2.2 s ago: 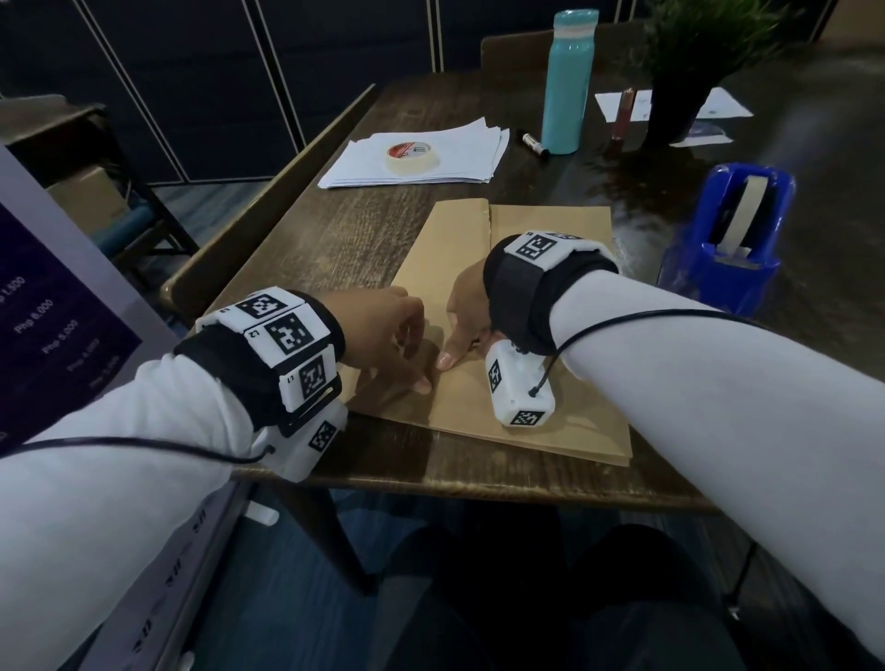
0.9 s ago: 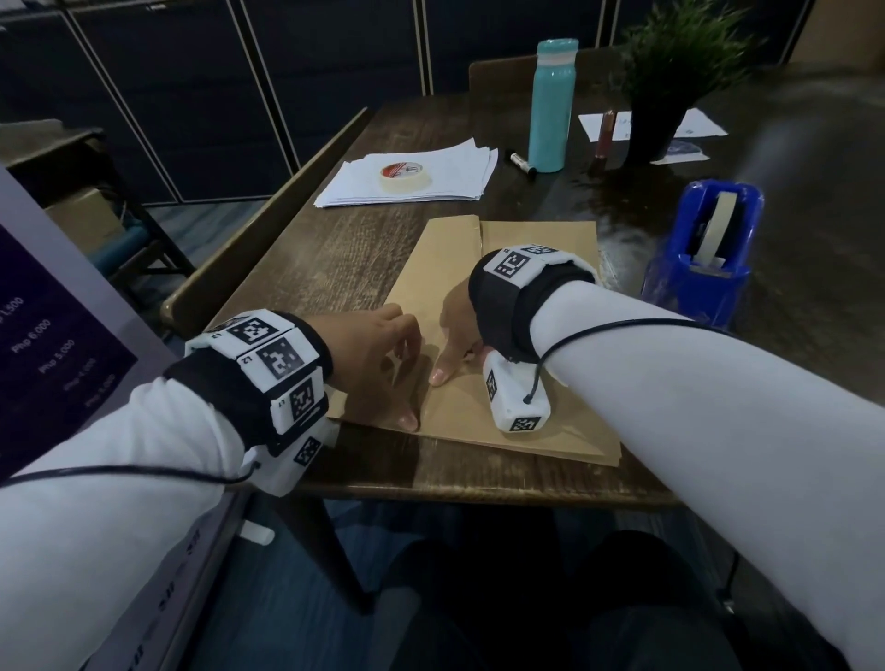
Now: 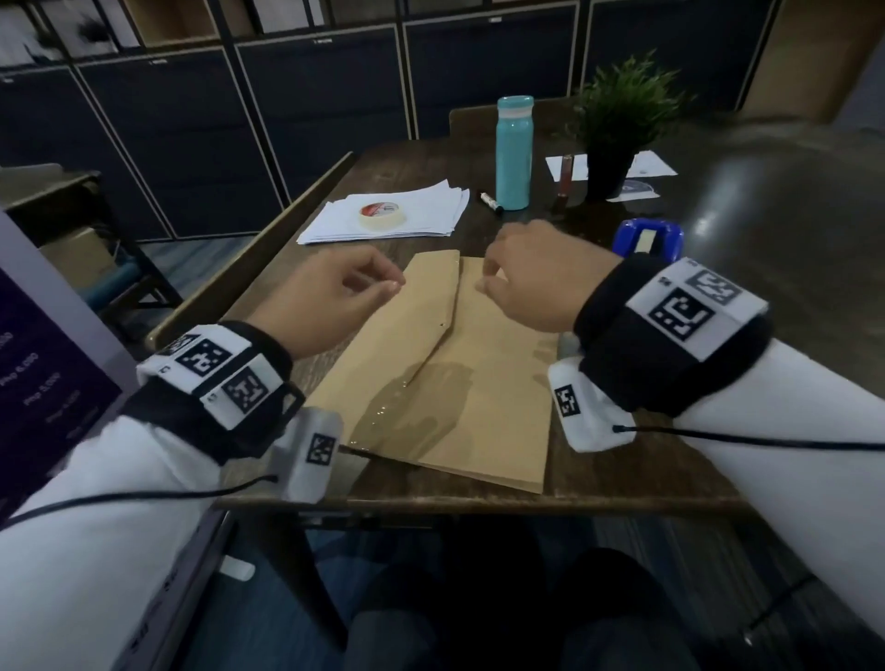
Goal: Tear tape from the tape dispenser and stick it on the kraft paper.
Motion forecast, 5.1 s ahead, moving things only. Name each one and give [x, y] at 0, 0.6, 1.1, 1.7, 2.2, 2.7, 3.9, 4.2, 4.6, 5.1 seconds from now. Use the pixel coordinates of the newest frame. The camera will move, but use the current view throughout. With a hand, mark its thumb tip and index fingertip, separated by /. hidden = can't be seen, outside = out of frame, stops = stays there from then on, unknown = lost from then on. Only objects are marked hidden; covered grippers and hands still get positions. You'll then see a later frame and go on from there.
clear tape strip: hidden hidden hidden hidden [640, 282] [629, 304] [490, 291] [445, 295] [423, 298] [407, 345]
left hand: [403, 283]/[408, 286] [609, 271]/[599, 287] [632, 252]/[625, 294] [647, 261]/[655, 281] [642, 280]/[648, 299] [638, 306]/[642, 326] [486, 309]/[498, 293] [445, 324]/[458, 300] [419, 324]/[435, 302] [367, 377]/[389, 381]
right hand: [472, 274]/[487, 260] [610, 233]/[660, 248] [610, 212]/[651, 273] [608, 209]/[655, 274] [612, 203]/[656, 269] [613, 198]/[658, 263] [551, 212]/[540, 209] [438, 288]/[441, 285] [417, 280]/[420, 284] [413, 314]/[426, 323]

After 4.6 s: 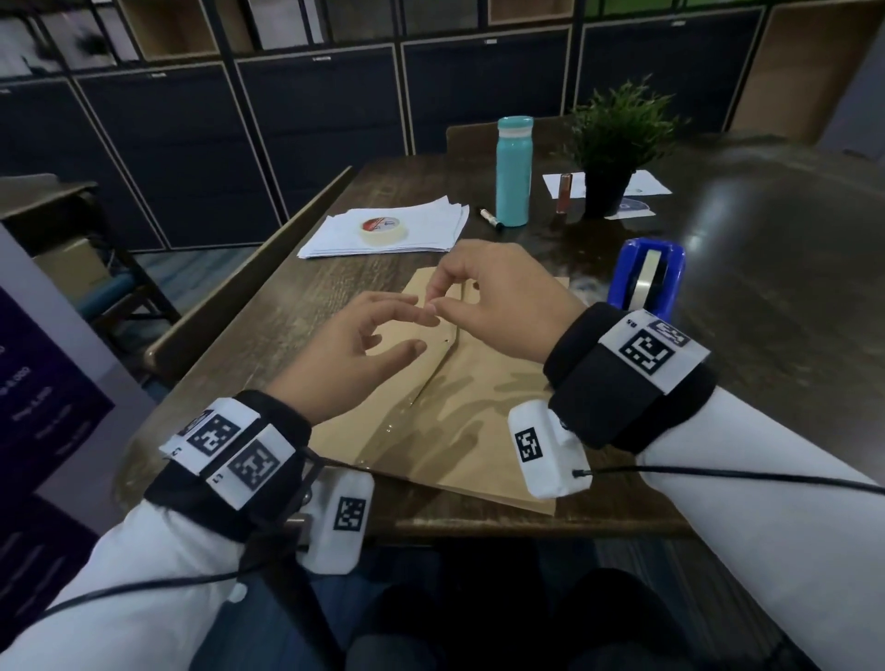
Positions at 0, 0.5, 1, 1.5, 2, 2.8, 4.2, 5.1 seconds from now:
clear tape strip: [433, 317] [412, 364] [417, 379] [410, 396] [408, 401] stops
left hand: [428, 343]/[445, 321] [372, 395]/[394, 399] [357, 407]/[405, 409] [356, 407]/[402, 413] [353, 406]/[400, 415] [364, 395]/[418, 388] [384, 416]/[422, 408] [369, 407]/[416, 416]
right hand: [427, 299]/[429, 303] [421, 332]/[433, 341] [416, 366]/[433, 370] [415, 378]/[442, 375] [412, 380]/[435, 368] [416, 381]/[432, 375] [416, 388]/[428, 371] [410, 396]/[452, 367]

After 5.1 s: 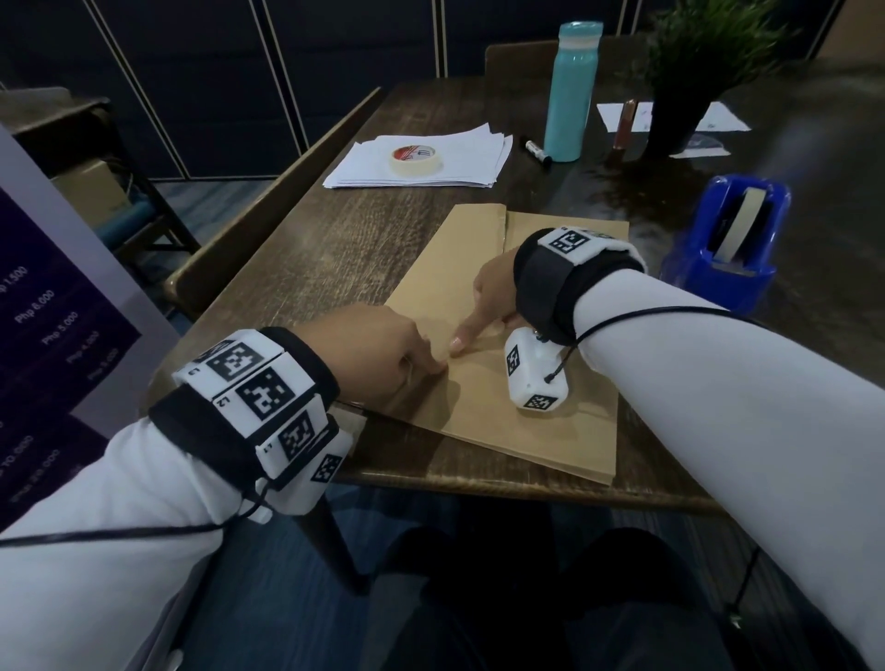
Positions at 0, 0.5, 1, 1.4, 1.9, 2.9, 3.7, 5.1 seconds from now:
left hand: [406, 354]/[455, 366] [410, 356]/[454, 367] [418, 359]/[455, 366] [408, 360]/[452, 367] [401, 369]/[460, 349] [403, 357]/[463, 357] [400, 372]/[439, 376] [720, 214]/[694, 268]
right hand: [448, 344]/[496, 315] [460, 337]/[495, 309] [449, 345]/[493, 305] [461, 329]/[498, 314] [445, 336]/[490, 315] [448, 348]/[498, 316] [466, 330]/[494, 315] [695, 173]/[739, 235]

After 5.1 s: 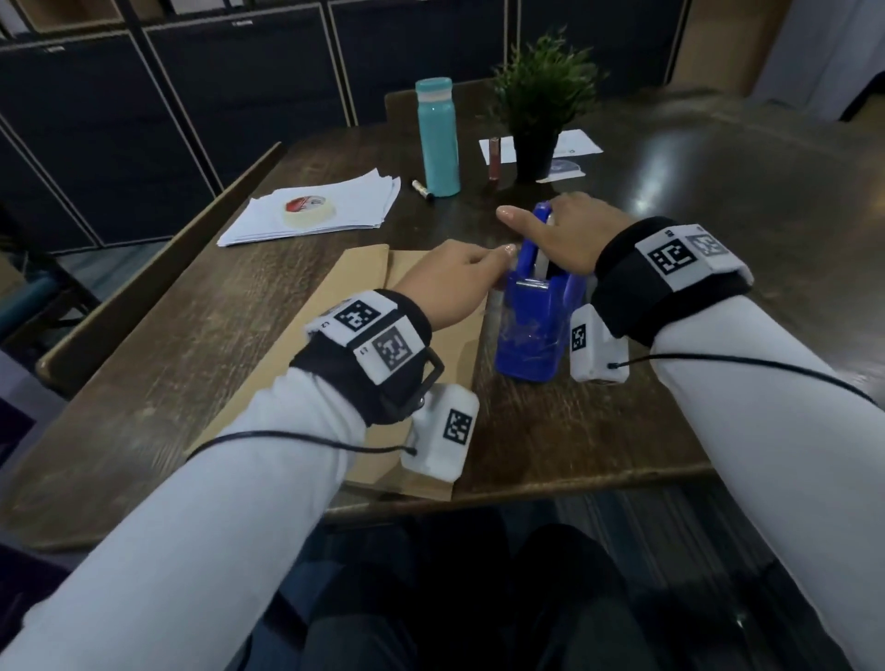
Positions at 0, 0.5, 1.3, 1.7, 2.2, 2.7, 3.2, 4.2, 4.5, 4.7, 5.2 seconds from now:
clear tape strip: hidden hidden [537, 269] [540, 285] [533, 296] [530, 296] [515, 303] [340, 285] [332, 292] [325, 289] [343, 306]
left hand: [510, 241]/[512, 286] [539, 251]/[541, 278] [534, 268]/[531, 280] [535, 291]/[533, 303] [532, 301]/[520, 315] [527, 301]/[513, 314] [517, 313]/[502, 329] [344, 294]/[341, 309] [338, 299]/[337, 313] [328, 295]/[335, 309] [299, 341]/[326, 349]
right hand: [496, 209]/[550, 252] [501, 201]/[550, 250] [514, 179]/[559, 245] [507, 186]/[556, 249] [501, 194]/[559, 250] [502, 191]/[560, 249] [502, 193]/[561, 252] [340, 266]/[344, 278] [326, 275]/[334, 290] [322, 272]/[329, 284] [344, 276]/[353, 288]

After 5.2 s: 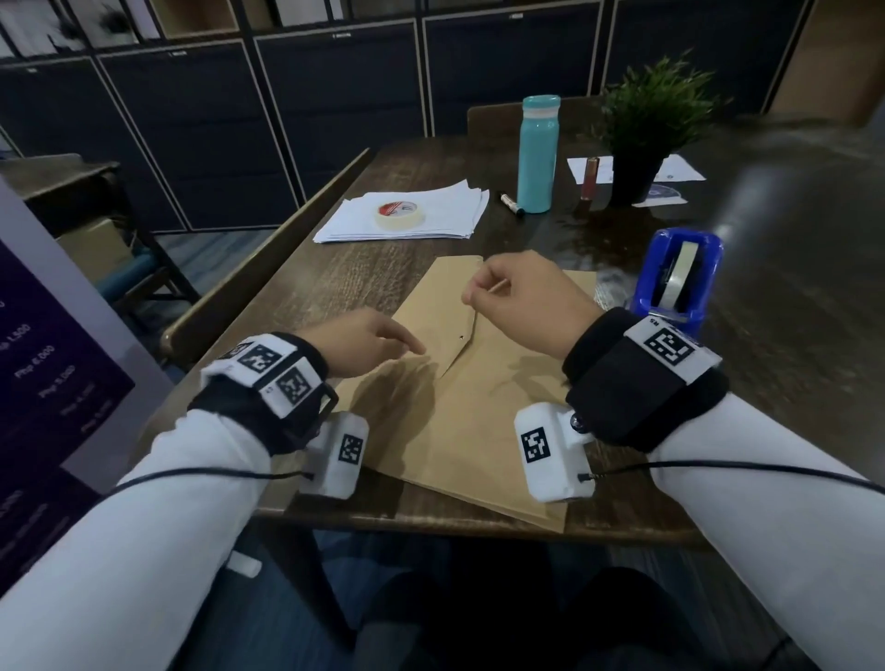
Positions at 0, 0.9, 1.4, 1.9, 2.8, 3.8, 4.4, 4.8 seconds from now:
kraft paper envelope: [467, 376] [455, 390] stops
clear tape strip: [460, 315] [438, 361] [432, 369] [429, 375] stops
left hand: [406, 344]/[429, 355] [371, 377]/[413, 386] [370, 380]/[408, 385] [368, 381]/[402, 387] [368, 383]/[422, 369] [362, 393]/[421, 380] [382, 388]/[428, 395] [385, 389]/[429, 395]
right hand: [468, 286]/[471, 298] [433, 349]/[445, 355] [430, 353]/[449, 353] [429, 358]/[452, 354] [432, 358]/[446, 357] [431, 359]/[448, 353] [428, 361]/[445, 353] [428, 366]/[442, 352]

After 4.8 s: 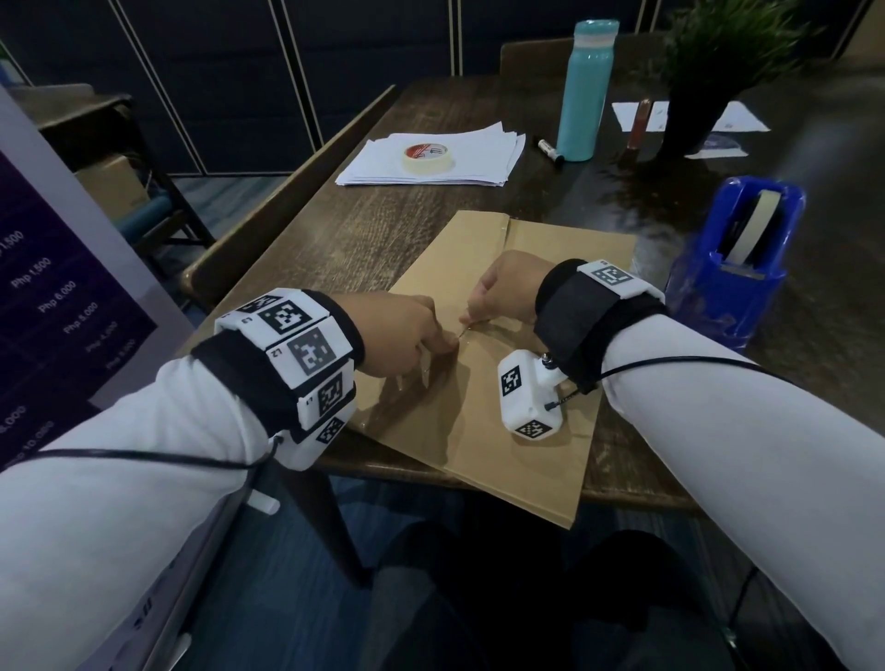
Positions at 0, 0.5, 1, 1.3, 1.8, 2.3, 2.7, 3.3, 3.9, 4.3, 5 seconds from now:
kraft paper envelope: [489, 349] [489, 349] [489, 349] [489, 349] [489, 349] [489, 349] [489, 349] [489, 349] [486, 357] [486, 359] [480, 365]
left hand: [415, 340]/[460, 349] [407, 344]/[462, 347] [406, 337]/[456, 348] [404, 336]/[451, 354] [407, 333]/[449, 359] [412, 332]/[452, 354] [409, 331]/[453, 350] [403, 350]/[463, 342] [399, 348]/[453, 352] [399, 340]/[453, 353] [398, 334]/[443, 356]
right hand: [459, 319]/[473, 305] [459, 320]/[479, 312] [468, 316]/[479, 306] [447, 322]/[492, 312] [455, 336]/[490, 312] [468, 325]/[499, 297] [470, 314]/[498, 302] [446, 342]/[499, 304] [468, 319]/[510, 304] [476, 330]/[504, 311] [475, 319]/[496, 318]

